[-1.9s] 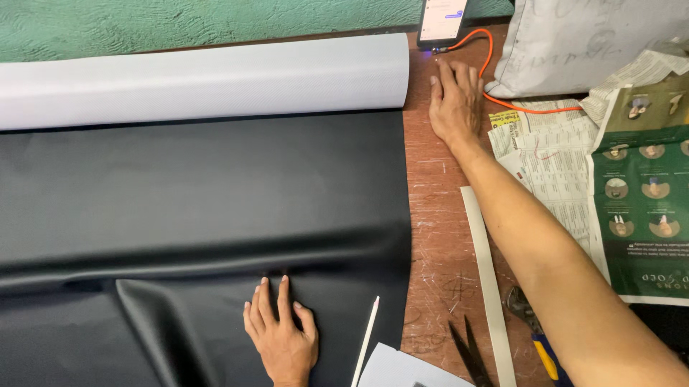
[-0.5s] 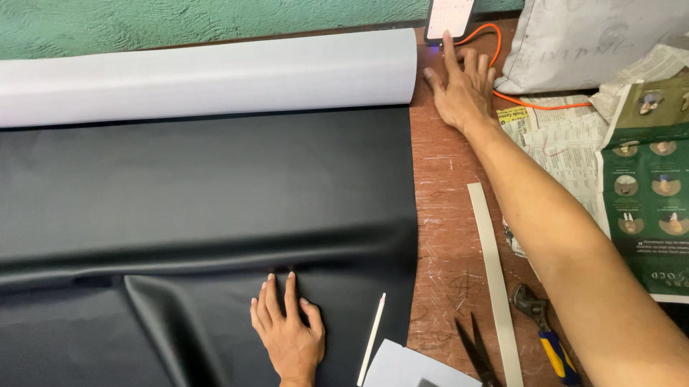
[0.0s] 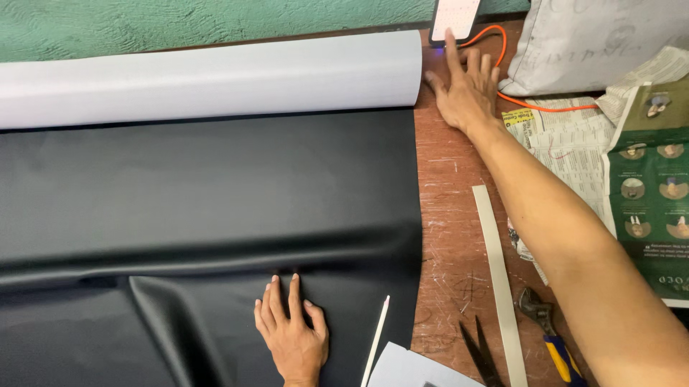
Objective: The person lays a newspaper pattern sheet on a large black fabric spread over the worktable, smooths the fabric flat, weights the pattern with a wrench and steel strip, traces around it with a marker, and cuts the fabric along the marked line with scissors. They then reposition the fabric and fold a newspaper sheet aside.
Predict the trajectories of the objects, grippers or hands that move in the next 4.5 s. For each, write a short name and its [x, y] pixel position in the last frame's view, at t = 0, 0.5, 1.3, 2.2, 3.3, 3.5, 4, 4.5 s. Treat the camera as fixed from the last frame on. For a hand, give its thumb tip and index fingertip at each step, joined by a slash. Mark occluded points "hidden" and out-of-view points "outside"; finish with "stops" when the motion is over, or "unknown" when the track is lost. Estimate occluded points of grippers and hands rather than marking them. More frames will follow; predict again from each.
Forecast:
right hand: [428, 76]/[451, 32] [424, 74]/[442, 25] [432, 68]/[467, 20] [431, 69]/[466, 25] [431, 62]/[474, 9] [429, 64]/[463, 12] [433, 55]/[478, 5] [431, 84]/[473, 31]

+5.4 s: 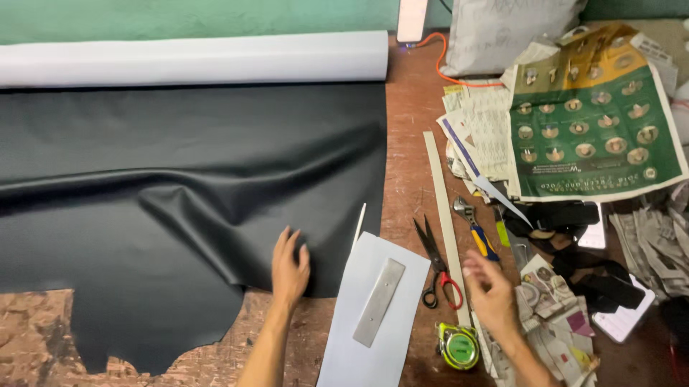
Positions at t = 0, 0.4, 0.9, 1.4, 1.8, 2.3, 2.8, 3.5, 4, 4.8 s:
large black fabric: [178, 193] [168, 196] [169, 207] [173, 206] [186, 208] stops
white pattern sheet: [371, 314] [371, 314] [400, 313] [385, 320] [385, 320] [385, 320] [385, 320] [385, 320] [388, 321] [399, 323]
flat steel strip: [379, 302] [381, 298] [373, 288] [328, 317] [328, 317] [328, 317] [354, 307] [405, 307] [419, 325] [422, 318]
white marking pencil: [358, 226] [358, 226] [358, 226] [358, 226] [358, 226] [358, 226] [358, 226] [358, 226] [358, 226] [410, 215]
left hand: [302, 247]/[296, 232] [183, 317]/[167, 305] [168, 381]/[144, 362] outside/[143, 371] outside/[144, 370] outside/[140, 374] [195, 371]/[193, 345] [327, 363]/[325, 333] [352, 343]/[342, 326] [396, 359]/[393, 344]
right hand: [466, 274]/[468, 252] [396, 284]/[398, 266] [344, 282]/[363, 256] [363, 271]/[374, 245] [361, 238]/[371, 229] [391, 225]/[394, 214] [387, 312]/[413, 297] [414, 318]/[438, 299] [415, 285]/[423, 269] [406, 210]/[414, 179]

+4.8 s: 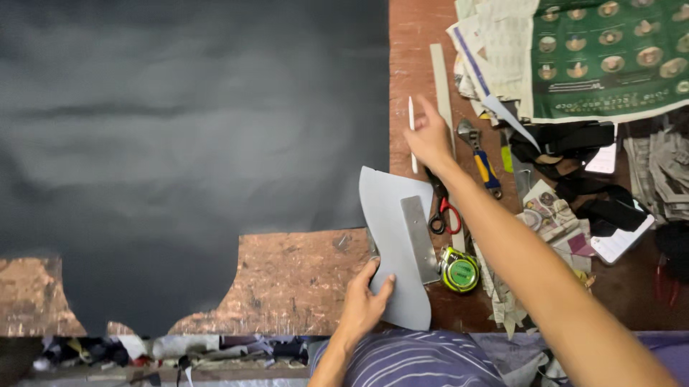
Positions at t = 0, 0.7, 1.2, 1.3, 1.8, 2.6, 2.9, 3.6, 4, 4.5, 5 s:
white pattern sheet: [396, 245] [276, 46] [290, 67] stops
white marking pencil: [412, 134] [473, 203] [474, 166] [482, 186] stops
red and black scissors: [442, 204] [442, 204] [442, 204] [442, 204] [442, 204] [443, 185] stops
newspaper piece with watch advert: [554, 231] [554, 231] [554, 231] [554, 231] [554, 231] [554, 231] [554, 231] [554, 231] [554, 231] [554, 231] [520, 264]
left hand: [391, 276]/[389, 264] [270, 98]/[256, 84] [326, 290]/[293, 260] [327, 291]/[295, 262] [328, 289]/[295, 261] [326, 290]/[295, 262] stops
right hand: [407, 131]/[418, 97] [469, 223]/[476, 198] [460, 184]/[467, 170] [423, 207]/[428, 194] [374, 249]/[375, 222] [439, 206]/[445, 191] [461, 205]/[466, 192] [450, 219]/[452, 209] [489, 263]/[488, 255] [550, 315]/[560, 308] [545, 318]/[584, 309]

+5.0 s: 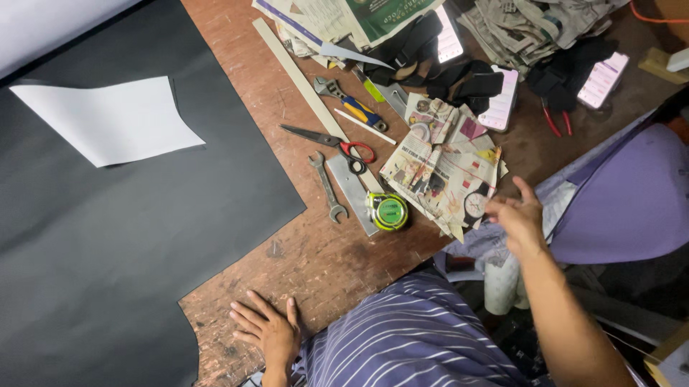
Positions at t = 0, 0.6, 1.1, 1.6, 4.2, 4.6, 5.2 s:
newspaper piece with watch advert: [444, 172] [445, 164] [447, 160] [440, 169] [445, 157] stops
green calendar newspaper sheet: [388, 16] [388, 16] [388, 16] [388, 16] outside outside outside
left hand: [291, 301]/[247, 295] [291, 300]/[247, 294] [290, 300]/[247, 293] [291, 300]/[248, 294] [235, 204]/[208, 190] [222, 191]/[198, 178] [228, 194]/[204, 182]
right hand: [487, 205]/[515, 178] [493, 176]/[508, 149] [495, 155]/[498, 133] [480, 184]/[487, 165] [523, 35]/[535, 23] outside outside

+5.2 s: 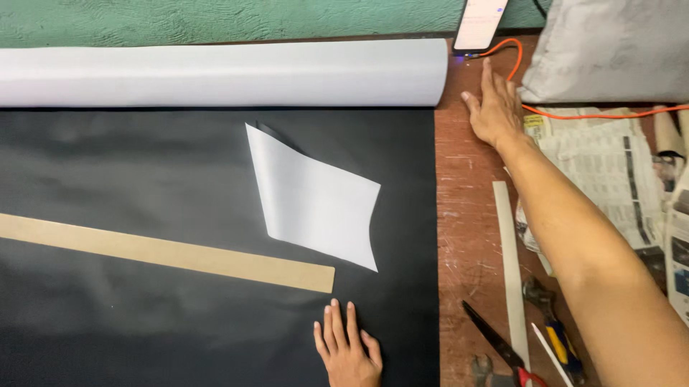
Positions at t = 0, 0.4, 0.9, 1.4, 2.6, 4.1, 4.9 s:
folded newspaper with text columns: [598, 177] [598, 177] [598, 177] [597, 183] [606, 184] [593, 208] outside
left hand: [361, 330]/[347, 303] [361, 334]/[347, 308] [360, 332]/[347, 306] [359, 332]/[347, 306] [357, 335]/[345, 308] [364, 357]/[348, 329] outside
right hand: [458, 90]/[485, 47] [450, 80]/[476, 39] [462, 112]/[480, 77] [633, 255]/[641, 239] [446, 77]/[478, 33] [602, 256]/[613, 228] outside

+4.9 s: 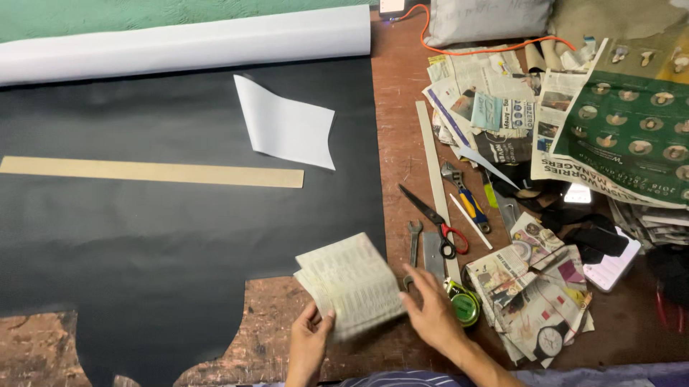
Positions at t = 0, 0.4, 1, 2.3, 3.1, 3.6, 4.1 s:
folded newspaper with text columns: [350, 286] [353, 294] [349, 307] [355, 280] [387, 98] [431, 86] [431, 86]
folded newspaper with light blue car advert: [500, 113] [500, 113] [500, 113] [500, 113] [500, 113] [500, 113] [475, 129]
left hand: [332, 313]/[329, 297] [363, 311]/[353, 297] [301, 315]/[302, 310] [366, 313]/[341, 271] [336, 291]/[314, 267] stops
right hand: [402, 299]/[407, 269] [360, 326]/[361, 284] [410, 294]/[403, 277] [381, 309]/[376, 278] [413, 102]/[431, 72] [478, 115]/[503, 91] [470, 146]/[487, 121]

